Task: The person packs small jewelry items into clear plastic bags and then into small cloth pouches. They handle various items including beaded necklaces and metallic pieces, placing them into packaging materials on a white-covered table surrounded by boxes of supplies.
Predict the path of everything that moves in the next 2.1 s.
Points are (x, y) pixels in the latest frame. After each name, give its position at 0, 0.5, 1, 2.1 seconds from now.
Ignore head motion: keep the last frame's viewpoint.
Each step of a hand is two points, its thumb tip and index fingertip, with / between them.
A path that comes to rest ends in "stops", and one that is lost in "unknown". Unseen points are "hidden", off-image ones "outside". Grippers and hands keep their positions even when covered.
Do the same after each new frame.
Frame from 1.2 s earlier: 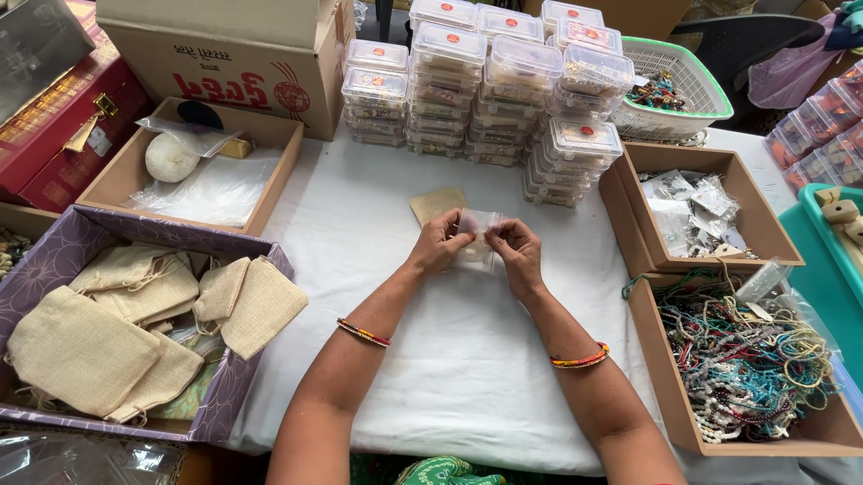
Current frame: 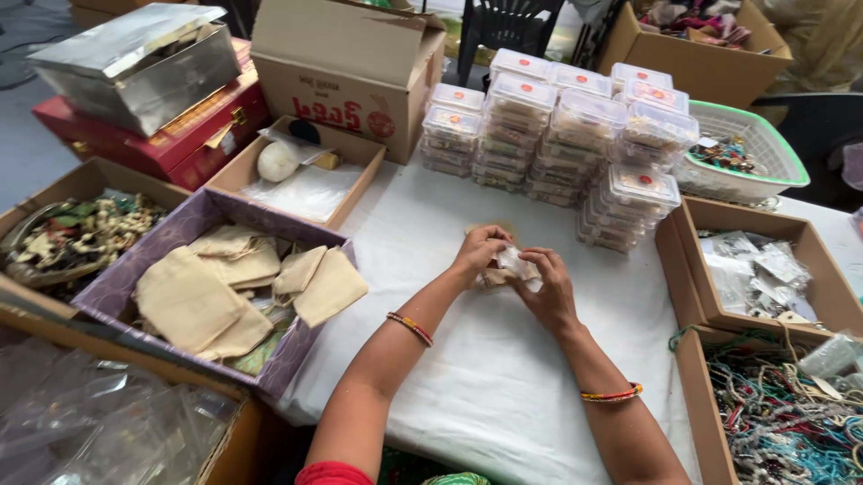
small clear plastic jewelry bag: (516, 267) (557, 248) (543, 244) (519, 271)
left hand: (505, 245)/(509, 244) (499, 269)/(497, 262) (512, 268)/(502, 257) (500, 276)/(519, 256)
right hand: (511, 279)/(523, 255) (560, 252)/(563, 253) (550, 249)/(552, 248) (520, 270)/(529, 272)

